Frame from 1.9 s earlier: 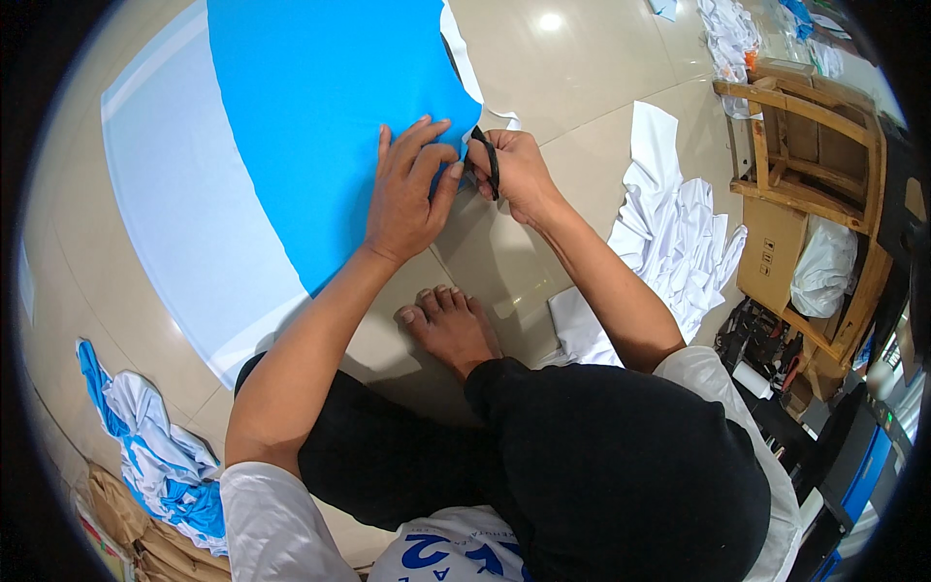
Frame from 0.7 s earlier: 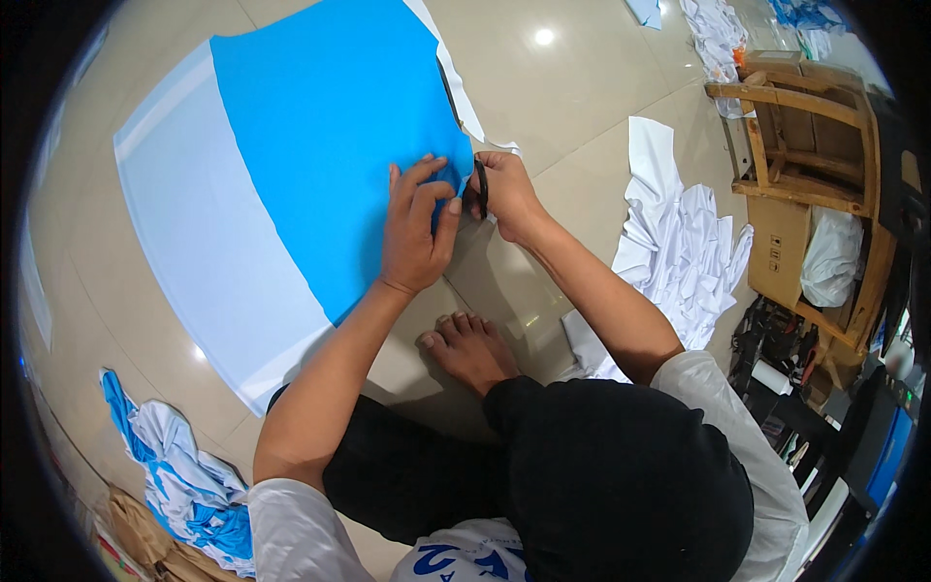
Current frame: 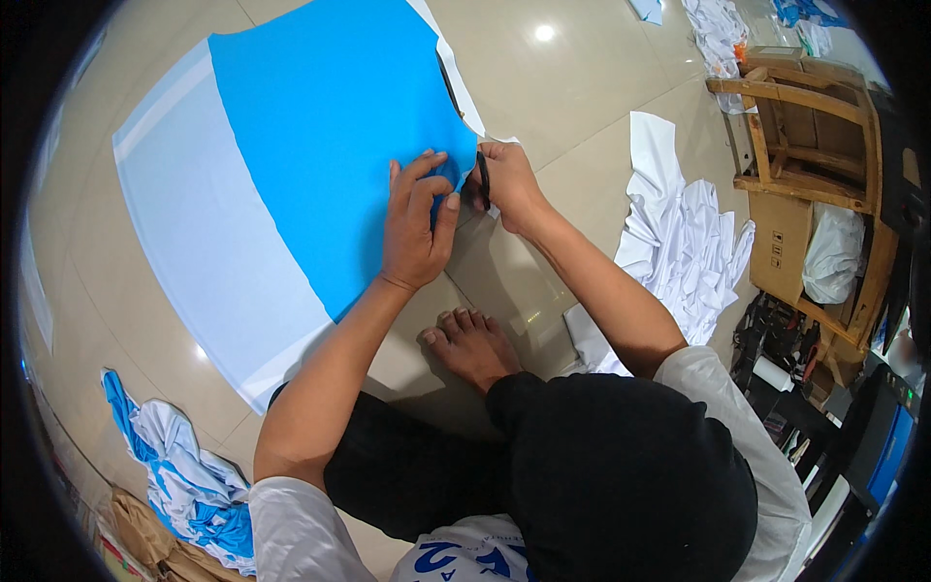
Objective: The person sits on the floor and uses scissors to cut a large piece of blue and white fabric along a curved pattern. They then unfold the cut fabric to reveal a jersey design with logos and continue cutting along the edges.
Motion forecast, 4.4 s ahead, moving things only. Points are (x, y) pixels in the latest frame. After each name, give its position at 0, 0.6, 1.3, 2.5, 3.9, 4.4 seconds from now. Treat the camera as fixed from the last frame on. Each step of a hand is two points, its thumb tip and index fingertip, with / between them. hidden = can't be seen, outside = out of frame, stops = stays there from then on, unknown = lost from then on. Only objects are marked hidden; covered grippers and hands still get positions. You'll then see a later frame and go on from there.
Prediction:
black scissors: (473, 137) (472, 138) (464, 140) (447, 105) (439, 91) (437, 96)
left hand: (453, 196)/(450, 189) (452, 196)/(447, 188) (446, 193)/(441, 187) (435, 191)/(431, 186) (425, 191)/(423, 187) (423, 190)/(422, 186)
right hand: (464, 162)/(467, 177) (465, 166)/(462, 175) (456, 164)/(453, 177) (443, 148)/(437, 165) (431, 139)/(423, 155) (427, 131)/(431, 150)

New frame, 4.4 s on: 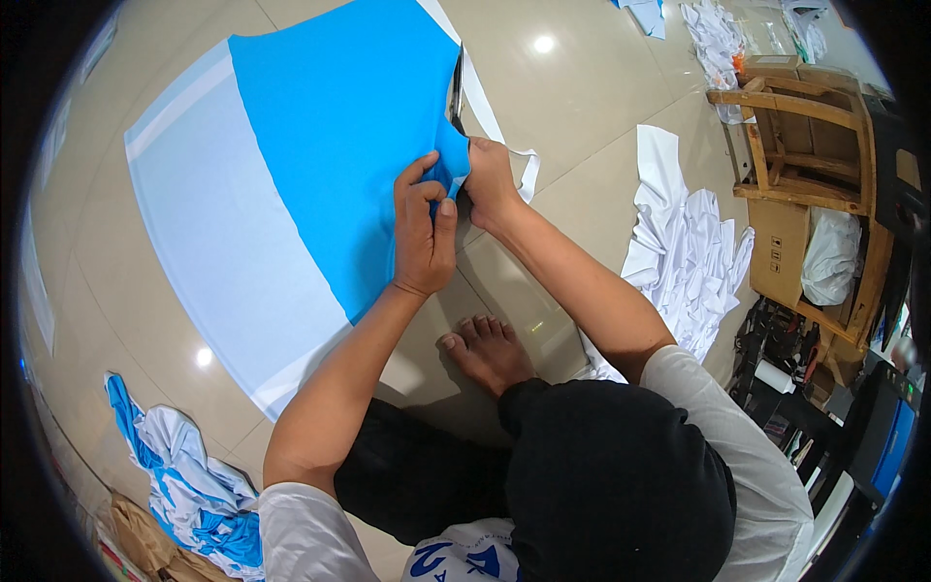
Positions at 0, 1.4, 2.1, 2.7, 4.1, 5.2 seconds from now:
black scissors: (457, 108) (472, 117) (601, 230) (515, 258) (504, 241) (504, 242)
plain blue and white fabric panel: (310, 186) (310, 183) (346, 218) (340, 215) (340, 219) (341, 223)
long curved white fabric strip: (484, 111) (484, 111) (620, 184) stops
triangular white fabric scrap: (436, 15) (436, 15) (534, 130) (491, 107) stops
left hand: (446, 199)/(445, 195) (458, 205)/(455, 198) (478, 237)/(475, 209) (465, 186)/(446, 136) (458, 177)/(444, 136) (463, 176)/(447, 135)
right hand: (447, 141)/(450, 160) (457, 144)/(461, 165) (585, 246)/(598, 267) (515, 295)/(527, 305) (500, 276)/(512, 288) (501, 276)/(512, 290)

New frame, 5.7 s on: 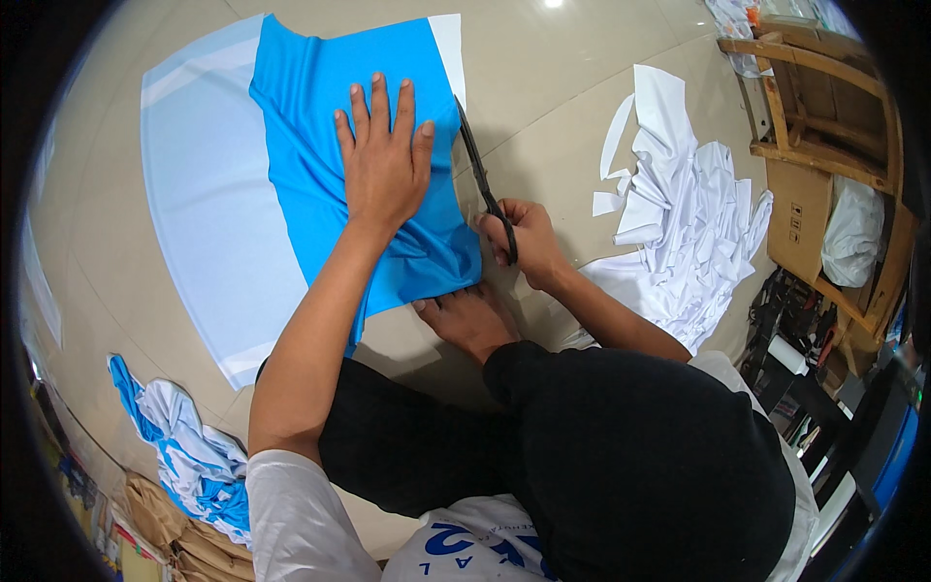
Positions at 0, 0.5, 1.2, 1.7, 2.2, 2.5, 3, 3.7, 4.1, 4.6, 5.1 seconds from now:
black scissors: (483, 182) (481, 180) (477, 167) (475, 164) (478, 159) (474, 154) (475, 156) (470, 140) (470, 135) (468, 127) (468, 117)
right hand: (478, 222)/(492, 234) (477, 222)/(491, 233) (475, 208)/(488, 223) (473, 207)/(487, 220) (475, 201)/(484, 216) (471, 195)/(486, 211) (471, 193)/(483, 207) (469, 180)/(481, 193) (467, 173)/(479, 190) (465, 165)/(476, 180) (459, 151)/(475, 167)

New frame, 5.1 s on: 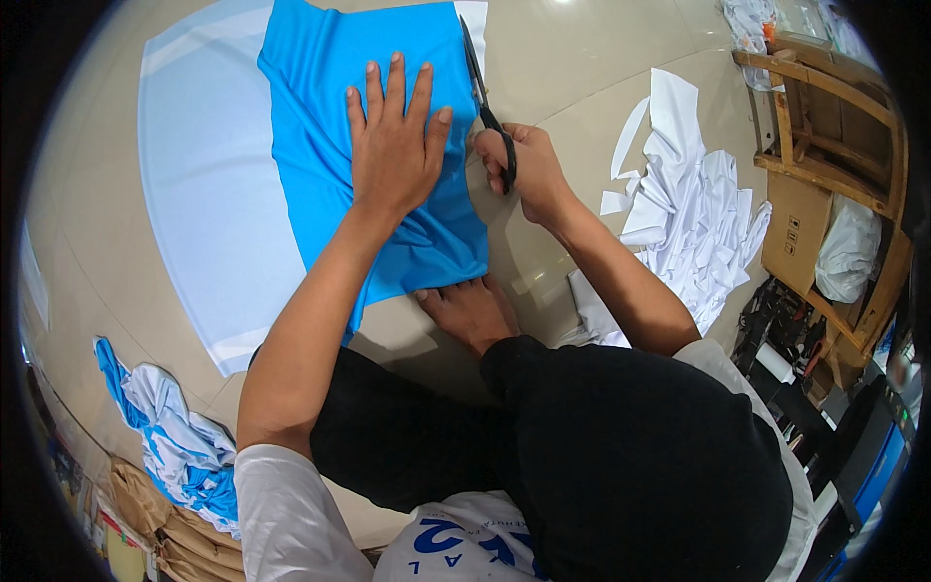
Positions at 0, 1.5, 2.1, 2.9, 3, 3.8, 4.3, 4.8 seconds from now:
black scissors: (484, 105) (481, 87) (480, 75) (496, 87) (530, 99) (648, 198) stops
plain blue and white fabric panel: hidden hidden hidden (302, 166) (301, 165) (337, 139) (411, 42) outside
triangular white fabric scrap: (477, 28) (477, 28) (477, 28) (495, 38) (535, 54) hidden hidden hidden
right hand: (473, 139)/(488, 157) (473, 123)/(491, 138) (472, 107)/(493, 122) (490, 121)/(510, 141) (524, 136)/(541, 157) (640, 205)/(643, 227) stops

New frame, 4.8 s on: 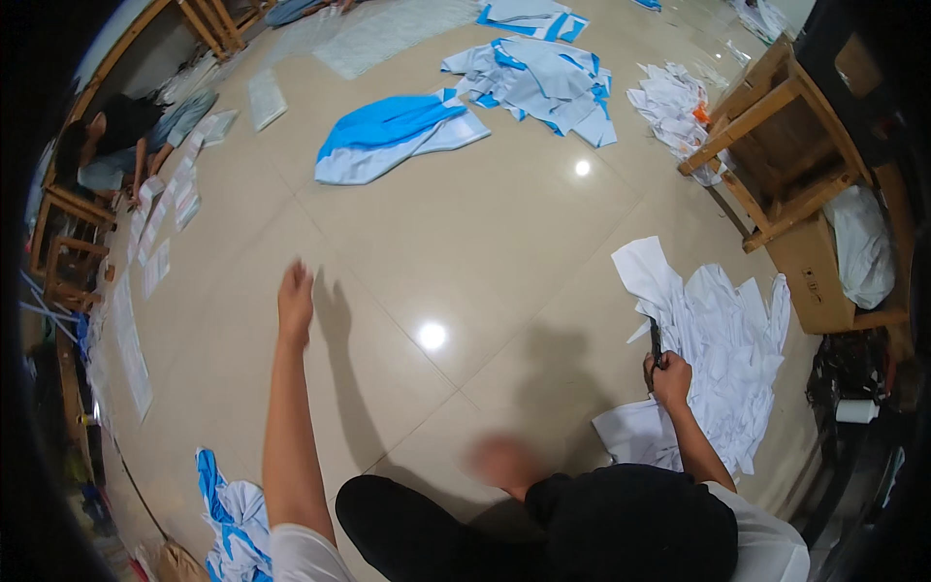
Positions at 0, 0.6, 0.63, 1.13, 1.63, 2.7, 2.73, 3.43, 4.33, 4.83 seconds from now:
blue and white jersey fabric with logos: (233, 505) (233, 505) (233, 505) (253, 507) (213, 554) (224, 476) (218, 474) (147, 398) (174, 427) (210, 468)
left hand: (307, 278)/(295, 263) (356, 569)/(338, 573) (357, 575)/(339, 581) (294, 536)/(294, 541) (167, 565)/(159, 559) unknown
right hand: (650, 354)/(662, 369) (492, 427)/(494, 417) (482, 438)/(482, 427) (486, 411)/(491, 394) (480, 319)/(474, 290) (200, 408)/(195, 337) (175, 359)/(178, 288) unknown

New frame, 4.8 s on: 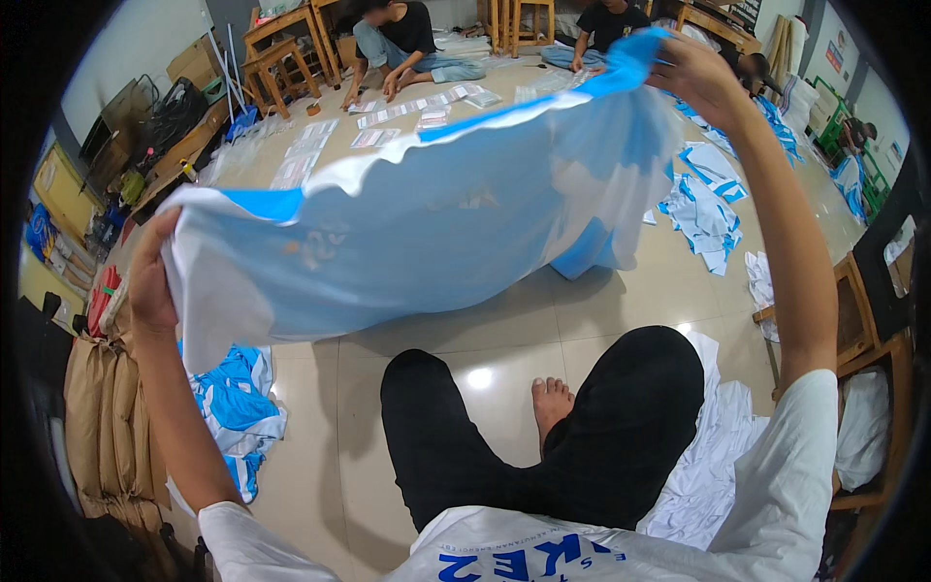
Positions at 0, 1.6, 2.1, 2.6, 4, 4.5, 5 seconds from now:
blue and white jersey fabric with logos: (436, 226) (466, 186) (489, 157) (527, 184) (422, 179) (450, 156) (478, 208)
left hand: (170, 210)/(199, 193) (376, 124)/(347, 102) (405, 132)/(408, 116) (410, 199)/(399, 190) (170, 50)/(197, 47) (171, 56)/(195, 52) (426, 45)/(394, 30)

